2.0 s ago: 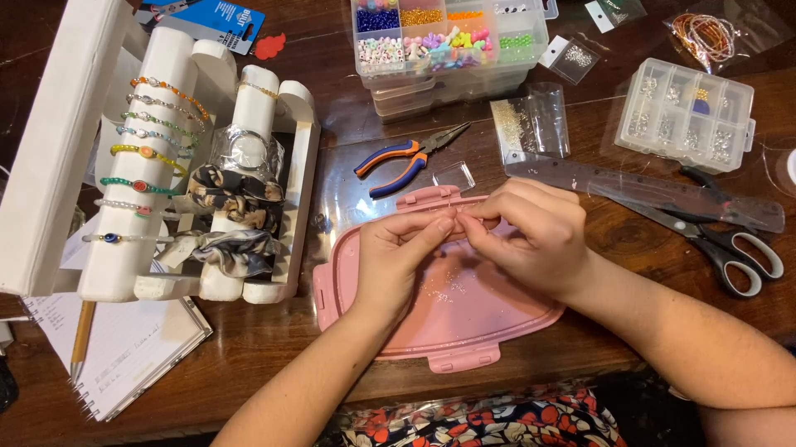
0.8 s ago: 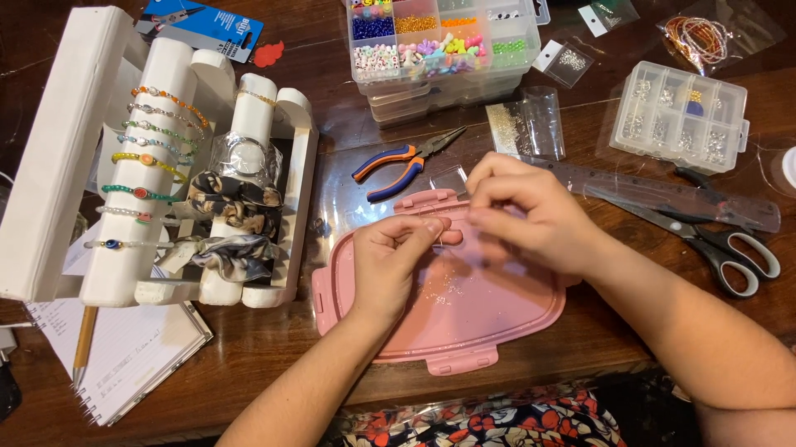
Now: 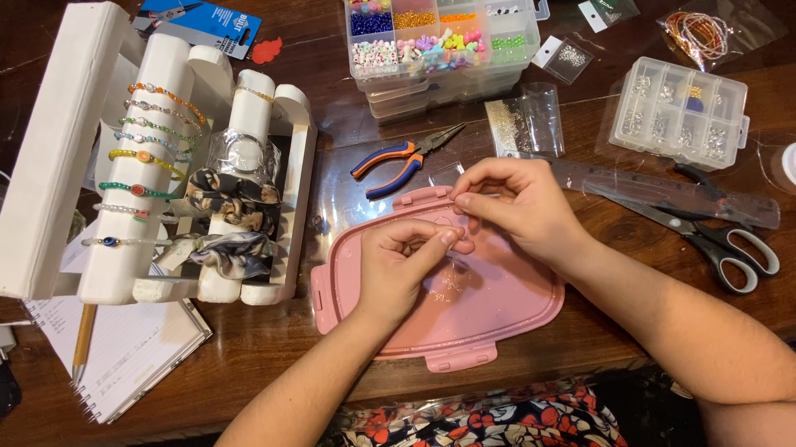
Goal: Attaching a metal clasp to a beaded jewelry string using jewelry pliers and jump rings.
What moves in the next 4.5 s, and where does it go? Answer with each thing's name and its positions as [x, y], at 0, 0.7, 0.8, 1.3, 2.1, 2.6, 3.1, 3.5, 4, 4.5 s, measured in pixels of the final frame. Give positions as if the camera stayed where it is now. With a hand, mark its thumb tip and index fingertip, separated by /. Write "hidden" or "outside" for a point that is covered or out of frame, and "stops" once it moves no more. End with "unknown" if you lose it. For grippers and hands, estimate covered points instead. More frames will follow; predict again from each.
clear string with tiny beads: [455, 255] [457, 268] [457, 268] [460, 273] [459, 269] [462, 264] [464, 261] [465, 259] [460, 253] [469, 258]
left hand: [456, 235]/[460, 230] [466, 250]/[469, 248] [468, 252]/[469, 249] [475, 259]/[475, 258] [472, 252]/[473, 251] [474, 255]/[472, 253] [461, 253]/[465, 251] [451, 249]/[451, 252] [460, 242]/[466, 236] [470, 255]/[475, 249]
right hand: [458, 199]/[453, 192] [459, 214]/[459, 217] [458, 218]/[458, 222] [463, 244]/[449, 218] [464, 228]/[450, 225] [462, 243]/[458, 245] [466, 241]/[458, 244] [450, 235]/[458, 235] [473, 205]/[454, 205] [497, 199]/[492, 208]

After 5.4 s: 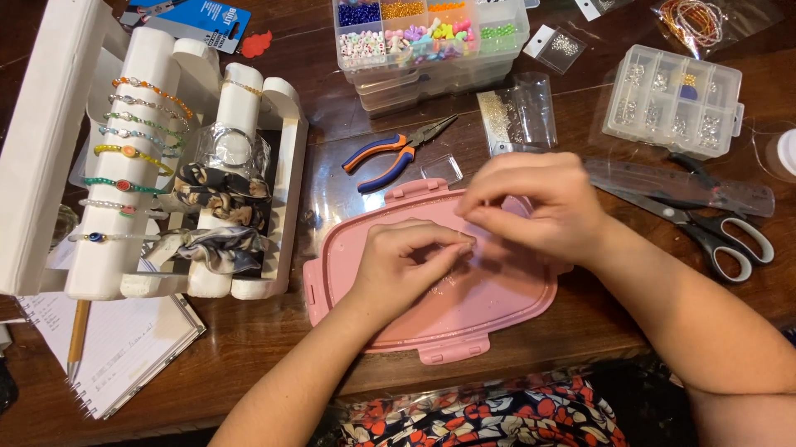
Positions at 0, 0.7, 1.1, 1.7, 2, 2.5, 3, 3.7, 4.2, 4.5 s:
clear string with tiny beads: [465, 257] [451, 237] [449, 235] [448, 240] [440, 225] [429, 215] [432, 210] [454, 229] [448, 237] [452, 227]
left hand: [469, 249]/[473, 246] [448, 228]/[452, 222] [448, 224]/[453, 218] [438, 225]/[445, 217] [439, 207]/[442, 201] [421, 200]/[420, 193] [430, 203]/[413, 173] [455, 239]/[453, 227] [446, 224]/[441, 205] [461, 235]/[443, 205]
right hand: [459, 208]/[459, 214] [453, 214]/[453, 220] [449, 207]/[441, 200] [441, 211]/[443, 214] [450, 203]/[449, 209] [437, 189]/[432, 197] [442, 180]/[438, 181] [447, 189]/[443, 188] [452, 192]/[446, 194] [458, 191]/[451, 199]

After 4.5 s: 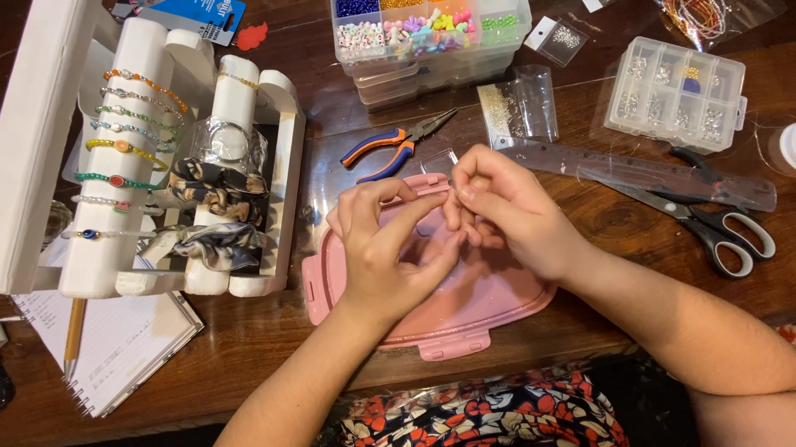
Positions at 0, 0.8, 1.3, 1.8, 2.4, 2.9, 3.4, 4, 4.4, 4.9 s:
clear string with tiny beads: [453, 223] [426, 231] [412, 205] [410, 203] [431, 214] [429, 225] [425, 228] [425, 226] [422, 235] [442, 254]
left hand: [461, 232]/[444, 201] [402, 212]/[407, 216] [317, 180]/[324, 187] [316, 178]/[324, 185] [414, 218]/[407, 211] [405, 203]/[388, 228] [395, 196]/[380, 227] [389, 203]/[396, 239] [404, 202]/[428, 196] [450, 241]/[453, 243]
right hand: [458, 187]/[451, 194] [483, 206]/[481, 215] [560, 163]/[551, 171] [553, 155]/[548, 165] [458, 196]/[466, 202] [454, 217]/[451, 228] [454, 246]/[448, 261] [457, 209]/[457, 214] [459, 216]/[457, 201] [458, 188]/[452, 182]

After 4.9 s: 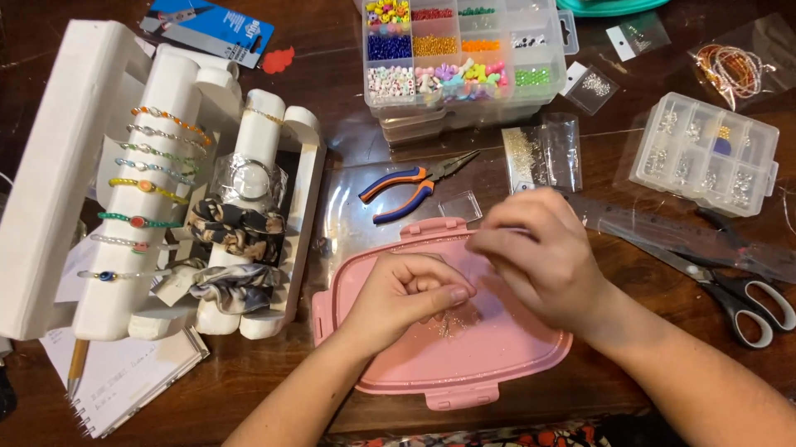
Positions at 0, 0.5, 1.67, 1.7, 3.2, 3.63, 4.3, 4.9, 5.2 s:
clear string with tiny beads: [458, 310] [452, 298] [449, 309] [448, 309] [448, 293] [444, 259] [469, 318] [458, 334] [453, 315]
left hand: [466, 294]/[468, 295] [443, 277]/[441, 277] [440, 281]/[442, 296] [443, 282]/[442, 296] [427, 261]/[425, 261] [367, 228]/[362, 220] [478, 296]/[480, 286] [474, 289]/[472, 294] [466, 289]/[470, 284]
right hand: [480, 247]/[474, 240] [453, 268]/[448, 256] [457, 280]/[445, 268] [457, 281]/[445, 274] [476, 272]/[473, 278] [532, 238]/[532, 252] [489, 283]/[485, 280] [485, 263]/[480, 256] [482, 260]/[484, 248]

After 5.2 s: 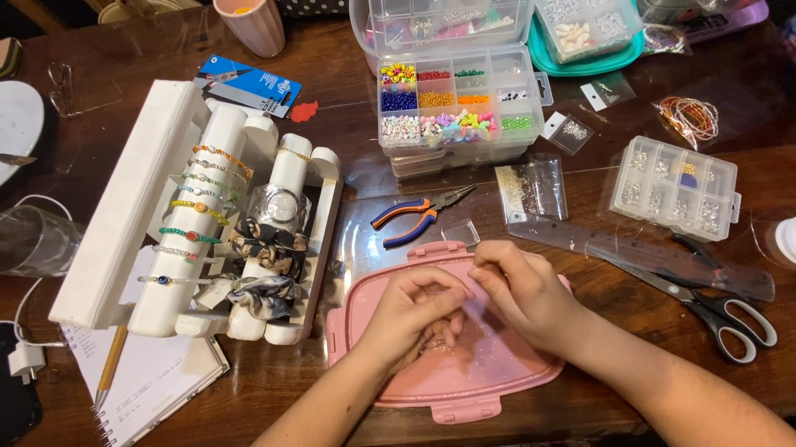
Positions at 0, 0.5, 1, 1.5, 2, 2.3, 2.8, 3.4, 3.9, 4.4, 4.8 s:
clear string with tiny beads: [453, 323] [442, 317] [446, 328] [456, 331] [452, 324] [443, 300] [446, 267] [447, 270] [445, 287] [445, 292] [450, 267]
left hand: [463, 299]/[467, 296] [453, 291]/[443, 288] [436, 300]/[435, 325] [459, 318]/[452, 323] [451, 314]/[446, 317] [435, 275]/[428, 285] [423, 262]/[435, 252] [437, 283]/[423, 294] [433, 277]/[412, 299] [433, 277]/[414, 299] [428, 268]/[428, 284]
right hand: [477, 274]/[479, 263] [456, 353]/[462, 340] [454, 318]/[452, 313] [459, 309]/[455, 321] [457, 304]/[455, 307] [493, 276]/[489, 280] [480, 264]/[463, 264] [463, 283]/[454, 283] [470, 310]/[463, 324] [470, 317]/[464, 331] [475, 265]/[477, 273]

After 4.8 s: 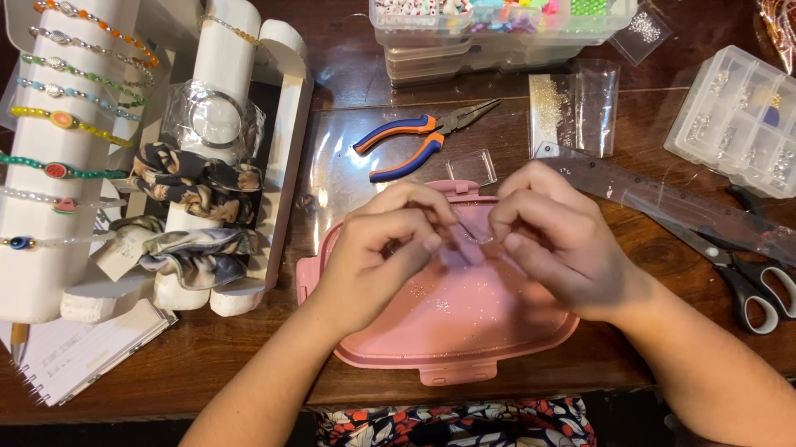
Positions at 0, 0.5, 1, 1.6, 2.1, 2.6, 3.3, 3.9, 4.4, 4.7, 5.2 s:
clear string with tiny beads: [468, 235] [460, 237] [467, 239] [457, 248] [446, 250] [456, 246] [482, 262] [467, 266] [463, 266] [450, 269] [447, 277]
left hand: [439, 235]/[436, 258] [360, 197]/[369, 226] [450, 239]/[449, 234] [440, 243]/[426, 252] [421, 218]/[401, 248] [393, 212]/[391, 243] [476, 268]/[476, 256] [460, 261]/[464, 262] [459, 254]/[467, 246] [449, 238]/[451, 219] [457, 262]/[466, 267]
right hand: [504, 235]/[501, 240] [498, 220]/[498, 222] [498, 224]/[498, 229] [474, 245]/[474, 245] [466, 269]/[455, 282] [485, 229]/[477, 231] [512, 221]/[489, 223] [476, 268]/[467, 224] [483, 240]/[485, 233] [460, 284]/[460, 290] [460, 268]/[458, 259]

